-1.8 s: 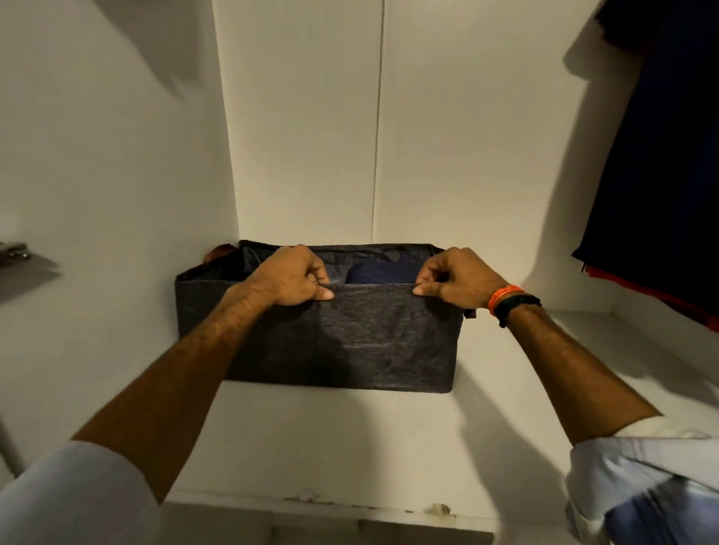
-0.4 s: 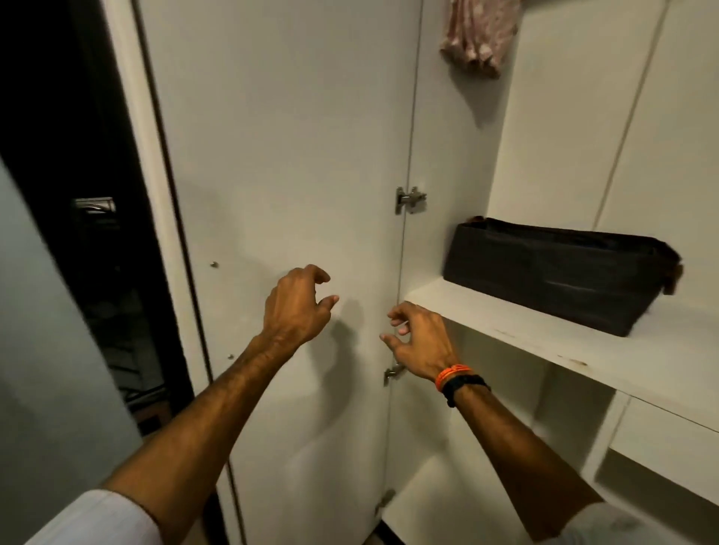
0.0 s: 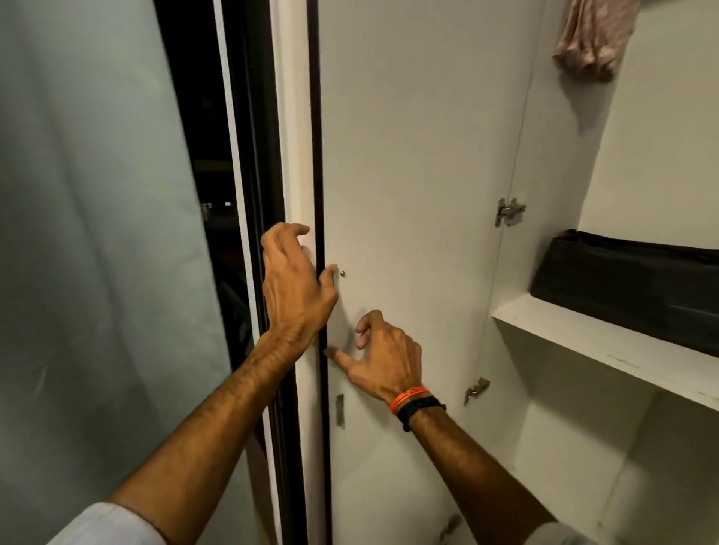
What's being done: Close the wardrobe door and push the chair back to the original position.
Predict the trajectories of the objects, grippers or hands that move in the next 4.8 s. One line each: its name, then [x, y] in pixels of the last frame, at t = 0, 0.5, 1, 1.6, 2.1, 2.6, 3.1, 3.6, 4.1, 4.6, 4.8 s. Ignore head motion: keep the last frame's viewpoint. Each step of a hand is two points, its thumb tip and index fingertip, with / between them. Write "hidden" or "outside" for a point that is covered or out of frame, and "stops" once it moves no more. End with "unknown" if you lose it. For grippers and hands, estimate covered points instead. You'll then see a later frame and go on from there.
light wood wardrobe door with black handle: [410, 258] [412, 270] [559, 329] [642, 299] [661, 289] outside outside outside outside [661, 380] [634, 343]
left hand: [335, 266]/[307, 232] [359, 265]/[335, 239] [624, 324]/[590, 321] outside outside outside unknown
right hand: [327, 344]/[359, 328] [327, 349]/[364, 337] [564, 428]/[601, 431] outside outside outside unknown

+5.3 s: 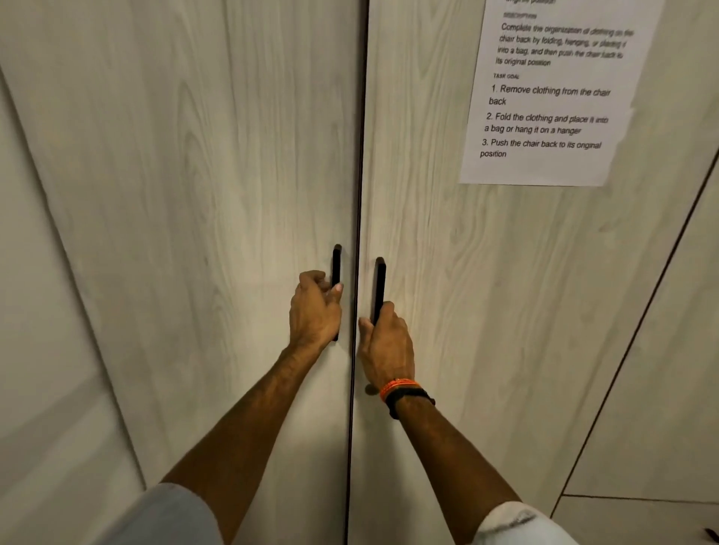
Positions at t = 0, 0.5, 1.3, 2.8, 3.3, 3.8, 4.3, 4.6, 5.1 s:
light wood wardrobe door with black handle: [219, 270] [220, 269] [222, 272] [303, 357] hidden hidden hidden hidden hidden
light wood wardrobe door with paper notice: [506, 275] [501, 279] [494, 276] [452, 452] hidden hidden hidden hidden hidden
left hand: [339, 284]/[323, 276] [332, 287]/[341, 291] [338, 274]/[340, 277] outside unknown
right hand: [365, 316]/[375, 314] [366, 283]/[382, 283] [370, 260]/[388, 231] outside unknown

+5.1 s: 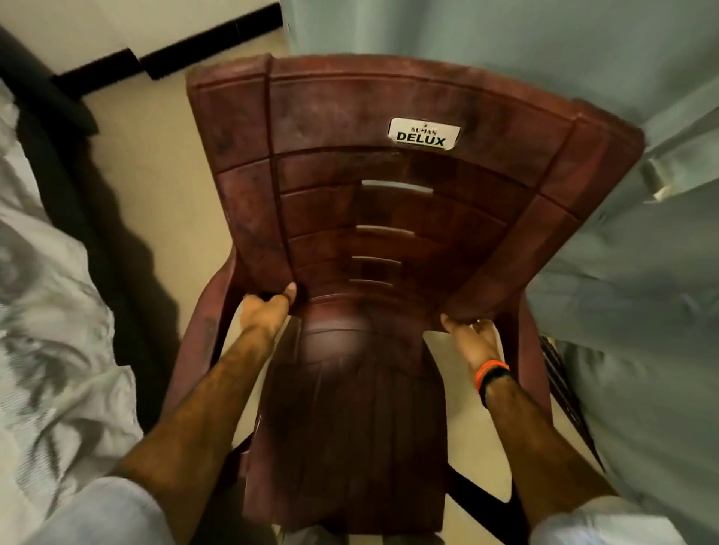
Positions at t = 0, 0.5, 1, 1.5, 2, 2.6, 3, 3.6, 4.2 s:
maroon plastic armchair: [365, 309] [329, 290] [248, 250] [246, 245] [248, 239] [184, 122] [137, 29] outside outside
left hand: [294, 284]/[268, 296] [238, 289]/[224, 280] [135, 264]/[130, 271] [144, 259]/[130, 266] [107, 242]/[134, 260] [5, 94]/[42, 134] outside outside outside
right hand: [441, 318]/[457, 317] [406, 296]/[417, 269] [297, 222]/[319, 183] [298, 198]/[326, 192] [287, 151]/[318, 169] outside/[251, 30] outside outside outside

